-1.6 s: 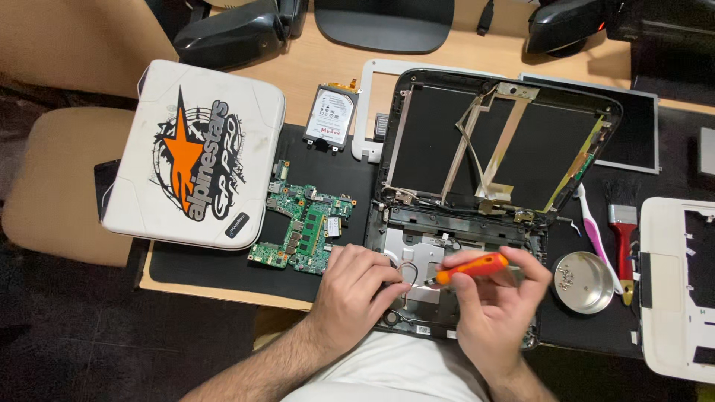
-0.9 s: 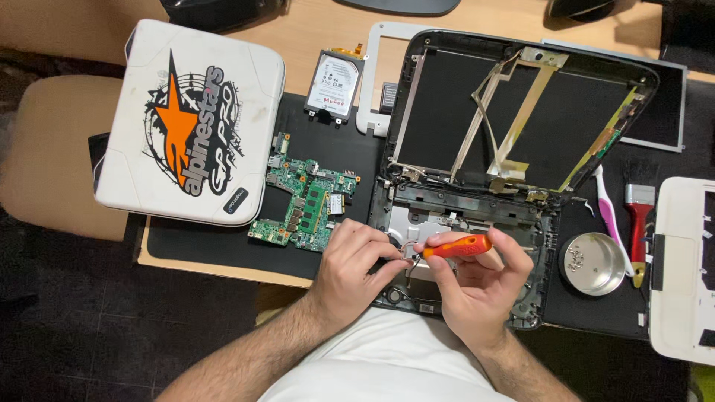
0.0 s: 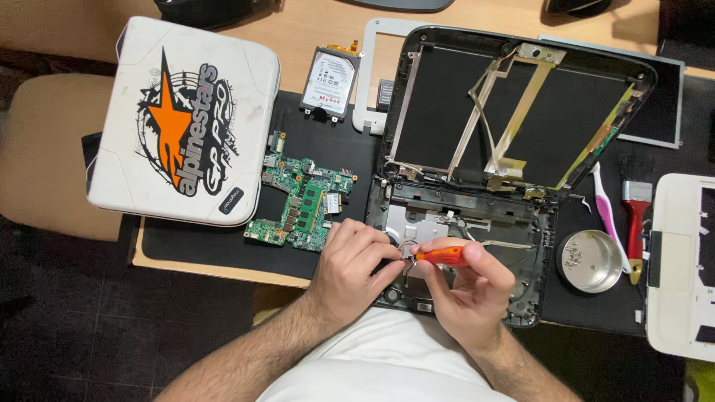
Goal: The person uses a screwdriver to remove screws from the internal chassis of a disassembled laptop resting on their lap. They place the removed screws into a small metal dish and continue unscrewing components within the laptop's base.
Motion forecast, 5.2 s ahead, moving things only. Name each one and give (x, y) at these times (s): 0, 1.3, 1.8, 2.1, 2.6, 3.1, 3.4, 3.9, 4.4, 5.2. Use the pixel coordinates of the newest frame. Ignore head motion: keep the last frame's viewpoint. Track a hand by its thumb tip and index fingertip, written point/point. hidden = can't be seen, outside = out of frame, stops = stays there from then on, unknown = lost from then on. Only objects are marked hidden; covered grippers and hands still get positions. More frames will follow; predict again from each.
orange-handled screwdriver: (441, 256) (449, 252) (400, 256) (395, 257) (389, 257) (381, 261) (385, 256) (381, 258) stops
left hand: (406, 254)/(395, 256) (392, 260)/(381, 253) (372, 281)/(366, 270) stops
right hand: (424, 267)/(471, 252) (430, 262)/(481, 246) (391, 269)/(417, 249) (389, 269)/(411, 249) (386, 267)/(402, 250) (384, 270)/(391, 257) (376, 260)/(391, 241) (376, 261)/(387, 244) (372, 262)/(375, 247) (373, 260)/(378, 241)

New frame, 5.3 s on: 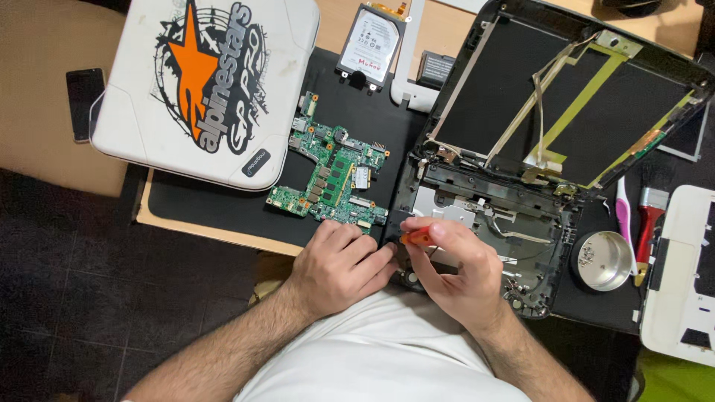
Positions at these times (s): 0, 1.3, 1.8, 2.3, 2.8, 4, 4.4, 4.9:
orange-handled screwdriver: (418, 237) (415, 247) (410, 244) (413, 250) (413, 251) (413, 248) (416, 248) (422, 243)
left hand: (396, 259)/(394, 250) (399, 260)/(390, 249) (399, 259)/(387, 256) (398, 260)/(382, 261) (399, 260)/(387, 255) stops
right hand: (407, 241)/(426, 222) (404, 253)/(428, 251) (408, 253)/(419, 236) (408, 255)/(422, 253) (407, 255)/(423, 253) (415, 253)/(427, 246) (411, 255)/(428, 247) (413, 247)/(439, 241)

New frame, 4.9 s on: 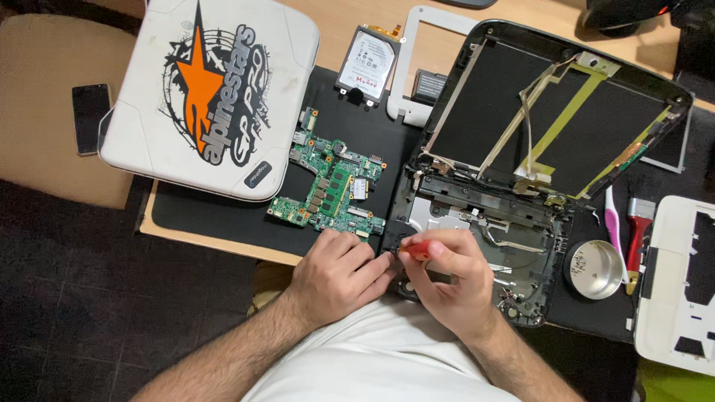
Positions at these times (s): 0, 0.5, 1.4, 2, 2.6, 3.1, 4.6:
right hand: (410, 255)/(434, 248) (411, 263)/(424, 257) (416, 257)/(420, 247) (410, 263)/(425, 251) (401, 262)/(427, 263) (413, 265)/(423, 256) (412, 259)/(424, 247)

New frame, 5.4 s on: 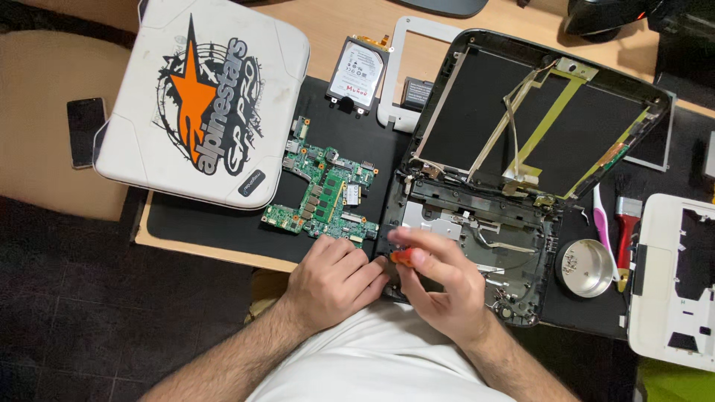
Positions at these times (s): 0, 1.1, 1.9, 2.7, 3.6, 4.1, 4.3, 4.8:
orange-handled screwdriver: (403, 257) (408, 263) (401, 261) (405, 257) (409, 258) (402, 257) (402, 256) (524, 275)
left hand: (387, 270)/(375, 269) (387, 268)/(380, 263) (389, 270)/(378, 267) (388, 271)/(381, 265) (387, 270)/(378, 266) (388, 267)/(374, 264) (387, 268)/(385, 261) (391, 272)/(390, 260)
right hand: (404, 267)/(414, 258) (405, 269)/(416, 267) (404, 266)/(411, 257) (401, 264)/(417, 258) (401, 264)/(419, 253) (394, 261)/(412, 258) (390, 255)/(403, 251) (513, 280)/(560, 252)

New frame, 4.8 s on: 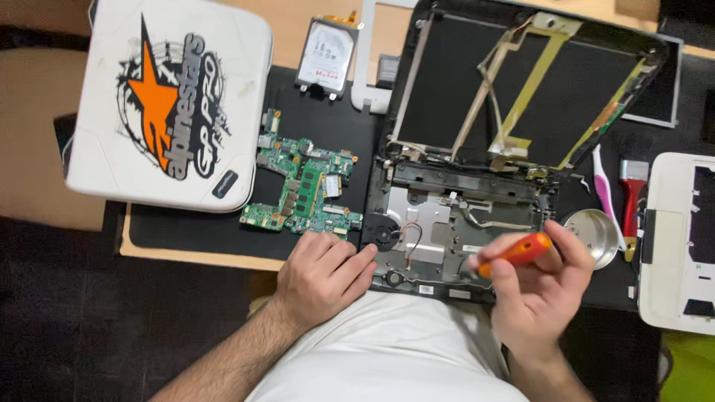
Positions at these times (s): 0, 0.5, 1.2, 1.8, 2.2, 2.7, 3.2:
orange-handled screwdriver: (513, 256) (542, 273) (556, 259) (556, 248) stops
left hand: (375, 263)/(373, 251) (392, 265)/(381, 263) (403, 271)/(391, 273) (408, 270)/(393, 274) (405, 257)/(397, 248) (401, 250)/(397, 239) (309, 206)/(283, 175)
right hand: (501, 262)/(548, 229) (538, 280)/(547, 255) (552, 266)/(566, 261) (558, 274)/(562, 267) (533, 281)/(532, 280) (442, 301)/(449, 301) (342, 252)/(346, 219)

